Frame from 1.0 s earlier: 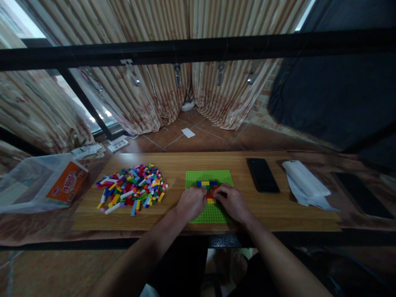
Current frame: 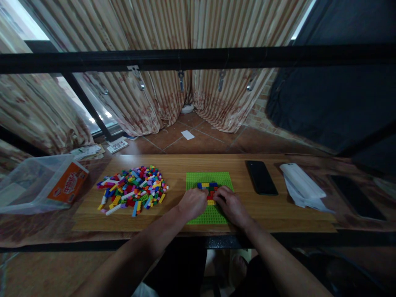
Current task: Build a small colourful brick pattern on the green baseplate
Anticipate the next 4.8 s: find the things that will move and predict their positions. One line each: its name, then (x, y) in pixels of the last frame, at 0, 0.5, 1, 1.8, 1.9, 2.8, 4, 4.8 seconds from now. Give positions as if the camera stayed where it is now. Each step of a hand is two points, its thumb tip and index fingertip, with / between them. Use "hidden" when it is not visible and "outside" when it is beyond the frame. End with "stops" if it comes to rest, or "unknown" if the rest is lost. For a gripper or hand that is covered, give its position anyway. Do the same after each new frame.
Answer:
left hand: (204, 199)/(205, 199) (204, 201)/(204, 200) (204, 201)/(206, 201) (203, 199)/(206, 200) (204, 199)/(206, 199) (203, 196)/(204, 197) (204, 195)/(200, 193) (198, 203)/(200, 199)
right hand: (215, 196)/(215, 201) (215, 184)/(217, 186) (212, 185)/(217, 187) (212, 188)/(217, 188) (212, 188)/(218, 189) (213, 195)/(217, 190) (212, 193)/(216, 191) (200, 211)/(196, 199)

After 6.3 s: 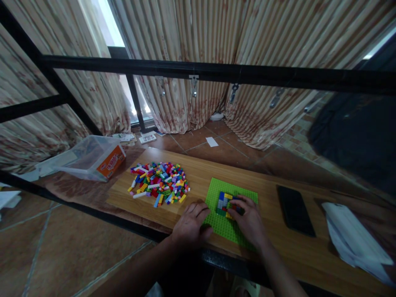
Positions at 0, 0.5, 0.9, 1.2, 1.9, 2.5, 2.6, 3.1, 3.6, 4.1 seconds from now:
right hand: (230, 208)/(230, 204) (230, 208)/(228, 204) (229, 208)/(227, 203) (242, 201)/(239, 199) (244, 204)/(238, 203) (241, 206)/(237, 204) (241, 206)/(237, 204) (241, 206)/(237, 205) (239, 206)/(237, 204) (235, 204)/(231, 201)

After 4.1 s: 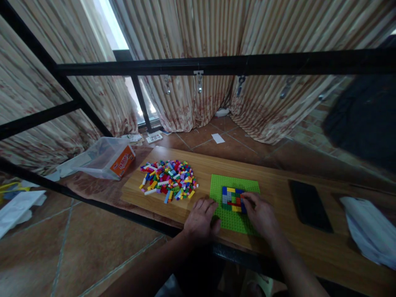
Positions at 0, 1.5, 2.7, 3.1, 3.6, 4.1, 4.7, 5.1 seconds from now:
left hand: (218, 222)/(220, 206) (233, 216)/(236, 203) (142, 195)/(144, 185) (145, 191)/(148, 185) (143, 190)/(147, 186) (170, 189)/(173, 188) (138, 193)/(143, 187) (146, 191)/(150, 184)
right hand: (244, 199)/(240, 196) (247, 211)/(234, 199) (233, 209)/(235, 195) stops

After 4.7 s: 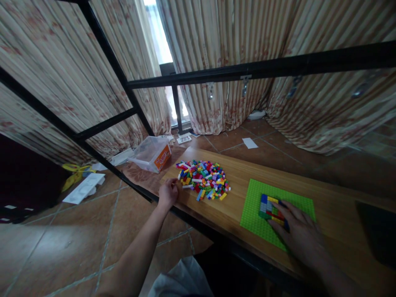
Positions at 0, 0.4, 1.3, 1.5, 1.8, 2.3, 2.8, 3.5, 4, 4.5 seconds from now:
small yellow brick: hidden (181, 179) (260, 205) (269, 205) hidden hidden hidden hidden hidden hidden
left hand: (174, 185)/(178, 180) (181, 184)/(184, 179) (258, 205)/(269, 208) (266, 206)/(277, 206) (268, 208)/(274, 212) (268, 207)/(271, 213) (268, 207)/(272, 213) (271, 209)/(272, 216) (269, 208)/(274, 214) (269, 207)/(274, 213)

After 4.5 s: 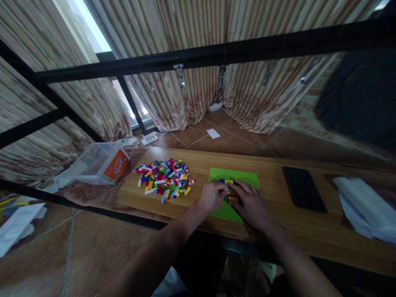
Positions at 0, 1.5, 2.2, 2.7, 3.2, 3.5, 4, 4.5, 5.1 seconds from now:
left hand: (226, 192)/(231, 195) (218, 198)/(223, 190) (219, 196)/(224, 191) (227, 183)/(227, 179) (227, 183)/(228, 182) (226, 183)/(227, 181) (227, 190)/(227, 181) (226, 191)/(226, 181) (219, 190)/(220, 178)
right hand: (232, 200)/(229, 185) (229, 191)/(227, 192) (230, 192)/(226, 192) (244, 186)/(240, 186) (234, 191)/(230, 192) (230, 191)/(226, 192) (230, 191)/(227, 193) (233, 189)/(231, 190) (238, 191)/(236, 181)

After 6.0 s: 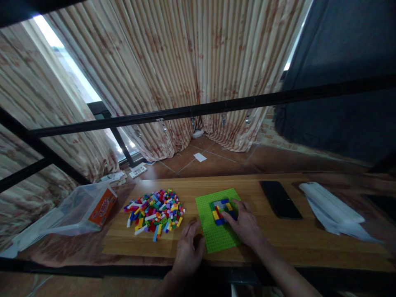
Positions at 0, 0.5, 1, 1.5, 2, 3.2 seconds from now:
left hand: (200, 238)/(201, 222) (210, 251)/(207, 226) (210, 247)/(209, 227) (211, 248)/(209, 227) (230, 220)/(220, 200) (235, 229)/(227, 204)
right hand: (226, 212)/(232, 201) (229, 213)/(221, 205) (219, 214)/(216, 206) (227, 210)/(224, 199) (239, 204)/(236, 197) (229, 214)/(225, 211)

